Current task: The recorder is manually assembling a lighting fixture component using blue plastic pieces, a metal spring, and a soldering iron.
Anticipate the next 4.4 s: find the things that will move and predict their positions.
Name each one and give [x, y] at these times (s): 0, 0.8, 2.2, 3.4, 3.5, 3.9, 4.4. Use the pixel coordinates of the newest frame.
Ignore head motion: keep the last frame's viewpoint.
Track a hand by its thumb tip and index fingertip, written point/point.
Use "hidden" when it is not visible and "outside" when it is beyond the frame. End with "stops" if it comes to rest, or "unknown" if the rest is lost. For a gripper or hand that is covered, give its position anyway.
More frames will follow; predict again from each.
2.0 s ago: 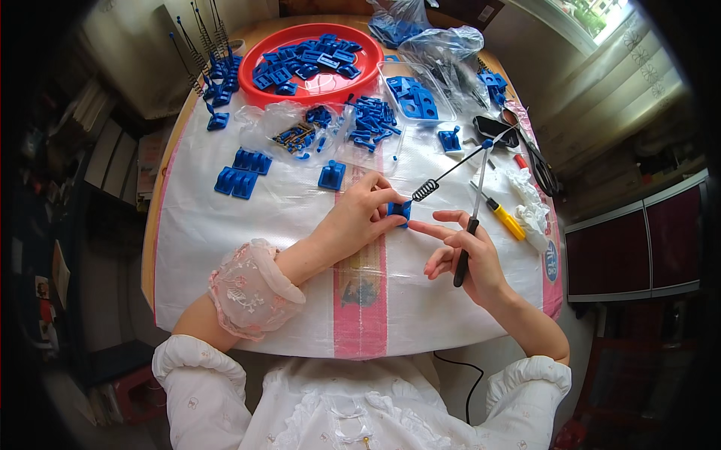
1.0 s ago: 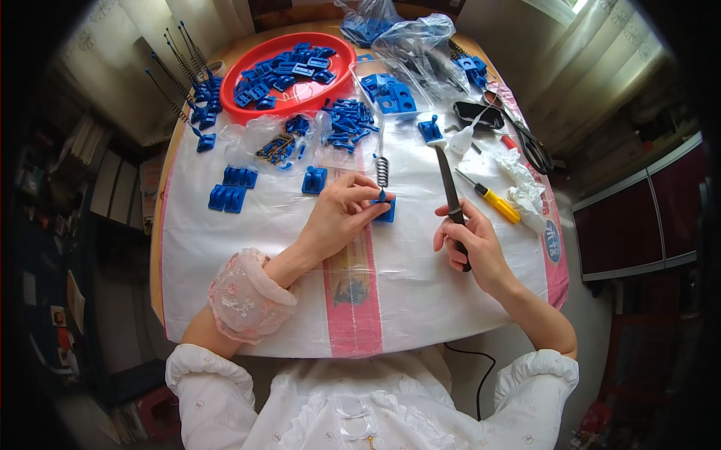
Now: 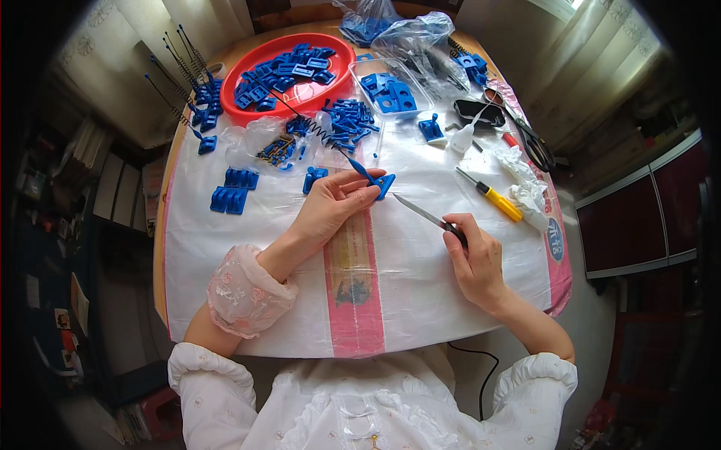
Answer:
blue plastic base with black spring antenna: [381, 186] [385, 196] [388, 200] [385, 198] [384, 200] [380, 209] [375, 206]
left hand: [376, 190]/[384, 173] [381, 204]/[391, 182] [383, 207]/[394, 188] [385, 208]/[391, 189] [384, 210]/[391, 193] [382, 213]/[387, 199] [376, 216]/[376, 199]
right hand: [448, 233]/[449, 222] [443, 237]/[446, 223] [444, 237]/[444, 225] [453, 239]/[454, 223] [454, 240]/[454, 224] [463, 241]/[464, 229] [450, 229]/[450, 215]

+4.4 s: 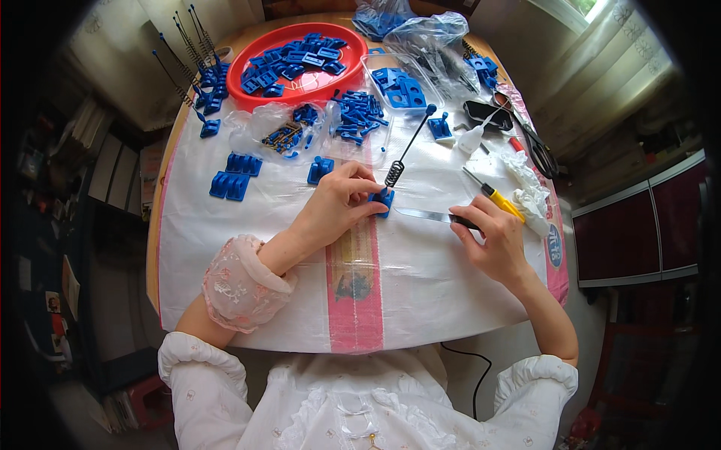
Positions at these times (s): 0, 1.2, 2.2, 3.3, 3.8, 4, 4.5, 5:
black-handled knife: [447, 217] [438, 219] [439, 218] [440, 220] [456, 207] [474, 193] [549, 223] [535, 193]
right hand: [455, 228]/[456, 214] [448, 229]/[441, 215] [448, 228]/[441, 216] [449, 229]/[443, 219] [462, 216]/[458, 203] [482, 206]/[481, 191] [550, 234]/[555, 220] [539, 205]/[543, 191]

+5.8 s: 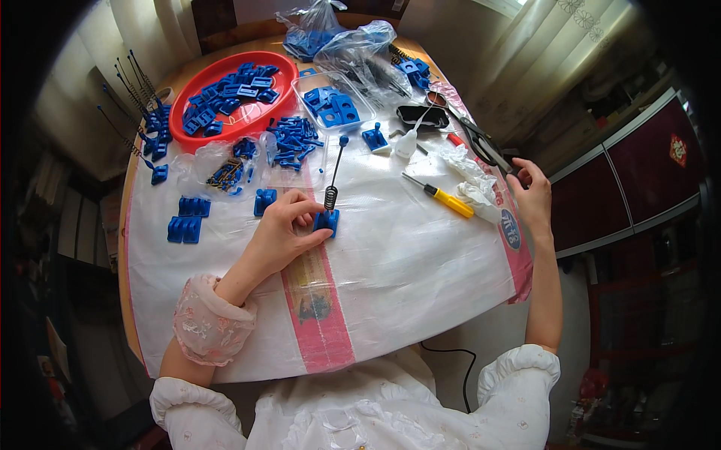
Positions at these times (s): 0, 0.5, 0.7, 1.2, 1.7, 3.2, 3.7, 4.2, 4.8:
black-handled knife: [504, 165] [511, 207] [501, 207] [498, 209] stops
crumpled white tissue: [470, 173] [470, 173] [470, 173] [468, 184] [377, 215] [392, 223] [372, 228] [371, 228] [388, 225]
left hand: [327, 235]/[321, 221] [327, 235]/[330, 211] stops
right hand: [510, 176]/[515, 160] [510, 211]/[517, 196] [504, 196]/[507, 185] [464, 152]/[460, 144] [373, 215]/[368, 209] [373, 225]/[374, 222] [351, 228]/[348, 219] [350, 226]/[346, 218] [364, 227]/[360, 221]

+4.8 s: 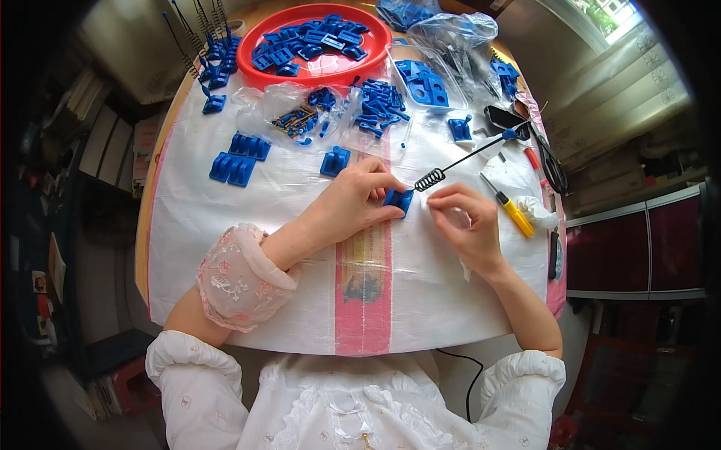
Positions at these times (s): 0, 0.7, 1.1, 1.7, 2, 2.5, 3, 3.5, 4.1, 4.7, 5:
crumpled white tissue: [457, 222] [438, 226] [430, 240] [445, 244] stops
right hand: [431, 215]/[430, 209] [415, 217]/[413, 207] [413, 235]/[412, 226] [439, 238]/[413, 210] [439, 238]/[411, 214] [440, 233]/[415, 210] [438, 234]/[414, 213] [438, 231]/[415, 207] [433, 228]/[413, 205] [433, 230]/[416, 201] [430, 243]/[411, 210]

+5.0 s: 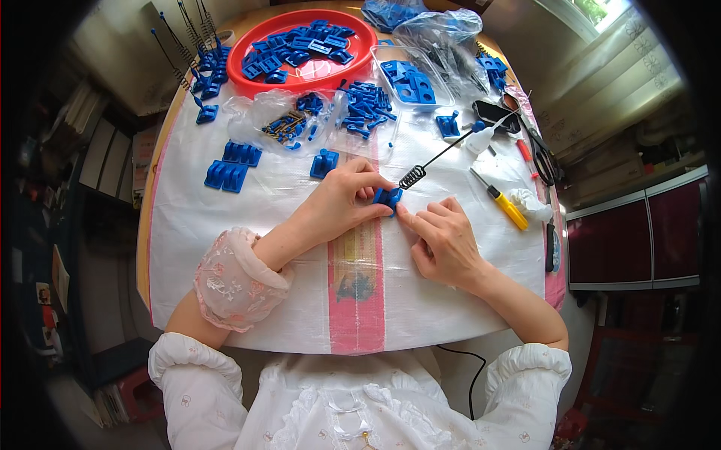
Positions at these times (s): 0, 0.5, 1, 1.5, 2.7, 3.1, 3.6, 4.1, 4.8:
black-handled knife: [550, 228] [550, 228] [550, 228] hidden [567, 238] [489, 242] [455, 227] [450, 226] [450, 224]
crumpled white tissue: [436, 238] [430, 243] [441, 230] [451, 222] stops
right hand: [422, 241]/[401, 208] [424, 239]/[404, 203] [436, 223]/[421, 202] [538, 164]/[535, 155] [571, 251]/[580, 254] [498, 250]/[513, 243] [456, 234]/[475, 232] [452, 233]/[470, 230] [451, 232]/[471, 230]

